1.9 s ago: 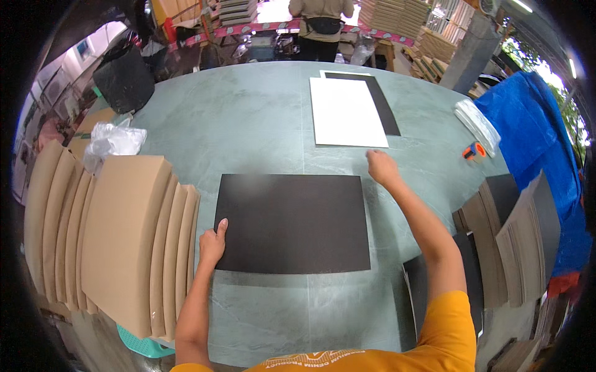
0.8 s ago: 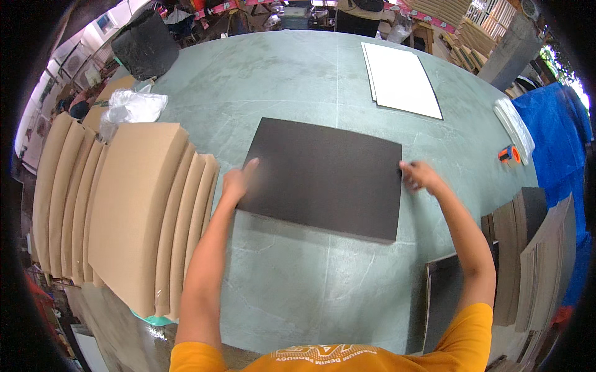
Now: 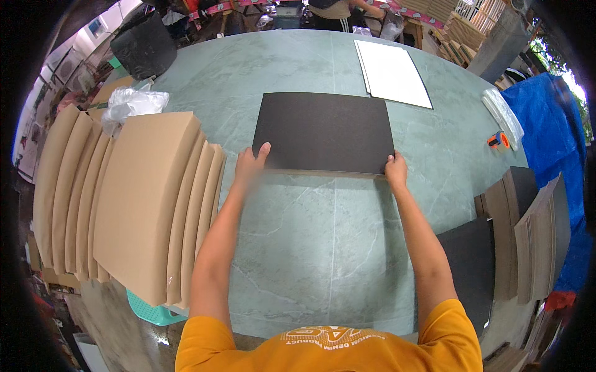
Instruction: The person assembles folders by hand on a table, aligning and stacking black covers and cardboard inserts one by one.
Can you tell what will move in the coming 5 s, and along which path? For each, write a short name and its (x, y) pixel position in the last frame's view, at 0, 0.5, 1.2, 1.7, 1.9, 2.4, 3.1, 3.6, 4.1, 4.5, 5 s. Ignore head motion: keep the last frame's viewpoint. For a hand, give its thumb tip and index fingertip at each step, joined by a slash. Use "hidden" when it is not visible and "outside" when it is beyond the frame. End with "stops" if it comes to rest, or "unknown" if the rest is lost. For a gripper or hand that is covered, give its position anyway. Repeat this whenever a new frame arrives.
stack of black boards: (463, 272) (463, 272) (466, 293) (460, 301) (459, 300) (461, 300) (459, 309) (393, 333) (371, 362) (361, 362) (350, 362)
left hand: (267, 146)/(254, 152) (314, 147)/(304, 128) (469, 230)/(459, 220) (451, 253)/(431, 245) (459, 249)/(440, 243) (463, 246)/(448, 234) (417, 293)/(404, 259) (336, 312)/(328, 265) (319, 336)/(324, 274) (294, 319)/(282, 307) (283, 329)/(280, 326)
right hand: (388, 156)/(395, 152) (474, 218)/(479, 206) (461, 339)/(459, 339) (467, 337)/(460, 333) (468, 335)/(460, 331) (463, 339)/(456, 335) (473, 348)/(469, 339) (441, 365)/(459, 338) (468, 360)/(449, 337) (311, 336)/(271, 294) (301, 340)/(279, 313)

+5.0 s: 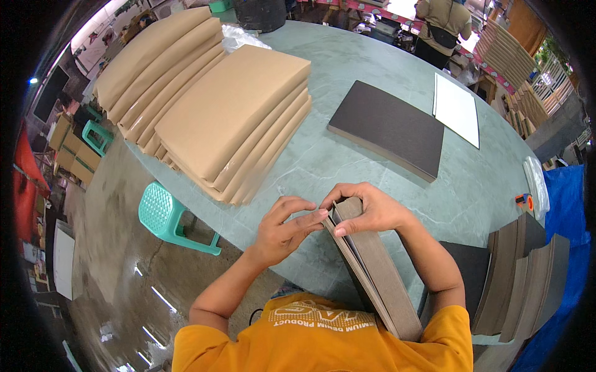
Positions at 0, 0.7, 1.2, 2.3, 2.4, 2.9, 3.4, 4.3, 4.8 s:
left hand: (318, 230)/(326, 214) (319, 230)/(315, 210) (319, 230)/(321, 211) (321, 238)/(328, 203) (320, 238)/(327, 204) (318, 238)/(323, 208) (319, 237)/(320, 202) (324, 223)/(326, 198) (321, 225)/(321, 213)

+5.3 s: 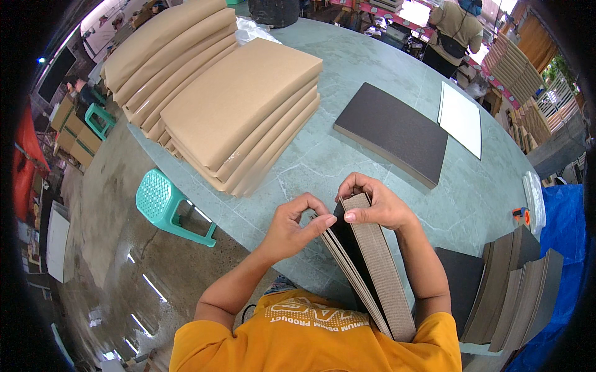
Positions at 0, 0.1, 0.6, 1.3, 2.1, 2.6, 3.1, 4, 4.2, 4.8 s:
left hand: (329, 220)/(333, 206) (332, 218)/(336, 201) (333, 218)/(338, 195) (332, 219)/(340, 200) (337, 228)/(343, 200) (335, 224)/(336, 196) (340, 224)/(347, 198) (339, 225)/(343, 197) (340, 224)/(342, 204) (345, 223)/(350, 196)

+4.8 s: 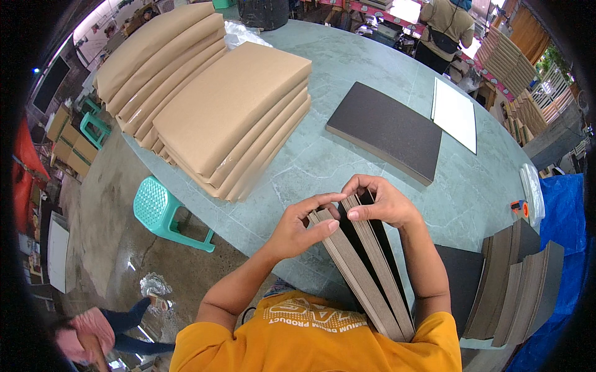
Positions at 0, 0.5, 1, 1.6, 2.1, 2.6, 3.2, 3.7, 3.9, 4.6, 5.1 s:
stack of black boards: (359, 272) (361, 275) (368, 298) (384, 286) (376, 250) (353, 230) (416, 139) (413, 142) (419, 141) stops
stack of black boards: (461, 280) (461, 280) (460, 271) (449, 295) (449, 295) (449, 295) (449, 295) (449, 295) (449, 295) (440, 310) (418, 309)
left hand: (337, 227)/(341, 199) (336, 227)/(331, 191) (317, 208)/(331, 205) (339, 184)/(346, 185) (262, 153)/(302, 143) (283, 176)/(286, 176) (378, 103)/(359, 99) (369, 99)/(359, 97) (402, 118)/(398, 112) (458, 259)/(455, 237) (423, 250)/(416, 231)
right hand: (347, 216)/(345, 199) (363, 209)/(361, 178) (496, 274)/(502, 259) (444, 333)/(441, 317) (393, 309)/(439, 287) (379, 281)/(400, 276) (450, 157)/(449, 175) (451, 161)/(446, 179) (473, 174)/(474, 185) (432, 349)/(423, 341) (428, 342)/(419, 337)

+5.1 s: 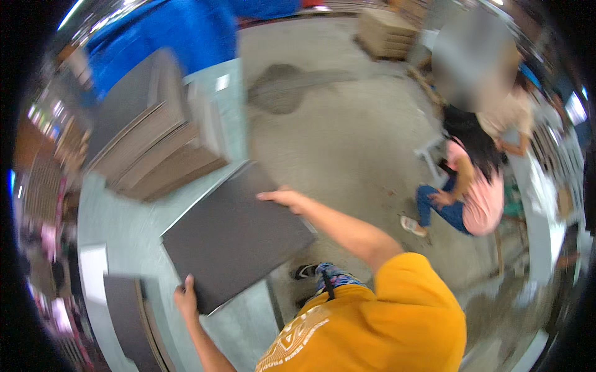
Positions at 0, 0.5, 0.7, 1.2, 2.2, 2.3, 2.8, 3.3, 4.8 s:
stack of black boards: (237, 237) (210, 241) (221, 243) (214, 285) (213, 354) (216, 349) (218, 359) outside outside
left hand: (190, 277)/(186, 287) (166, 257)/(163, 271) (186, 268)/(180, 281) (198, 335)/(196, 328) outside outside outside outside outside
right hand: (257, 198)/(265, 199) (246, 196)/(257, 195) (258, 184)/(268, 187) (253, 214)/(265, 195) (263, 305)/(218, 240) (262, 308)/(229, 261) (202, 342)/(201, 315) outside outside

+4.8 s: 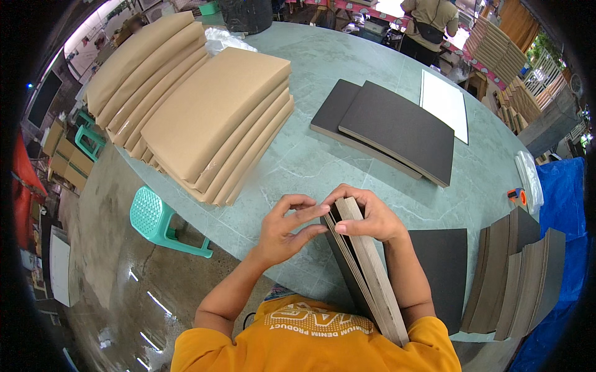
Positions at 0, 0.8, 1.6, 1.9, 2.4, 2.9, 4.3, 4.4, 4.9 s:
left hand: (323, 233)/(325, 210) (322, 227)/(323, 205) (325, 225)/(329, 201) (322, 225)/(328, 201) (322, 226)/(326, 200) (325, 226)/(328, 199) (325, 224)/(329, 199) (326, 223)/(330, 199) (333, 226)/(335, 195)
right hand: (339, 231)/(328, 206) (338, 228)/(330, 201) (343, 223)/(334, 200) (344, 220)/(332, 199) (345, 221)/(332, 200) (345, 220)/(337, 195) (346, 220)/(337, 198) stops

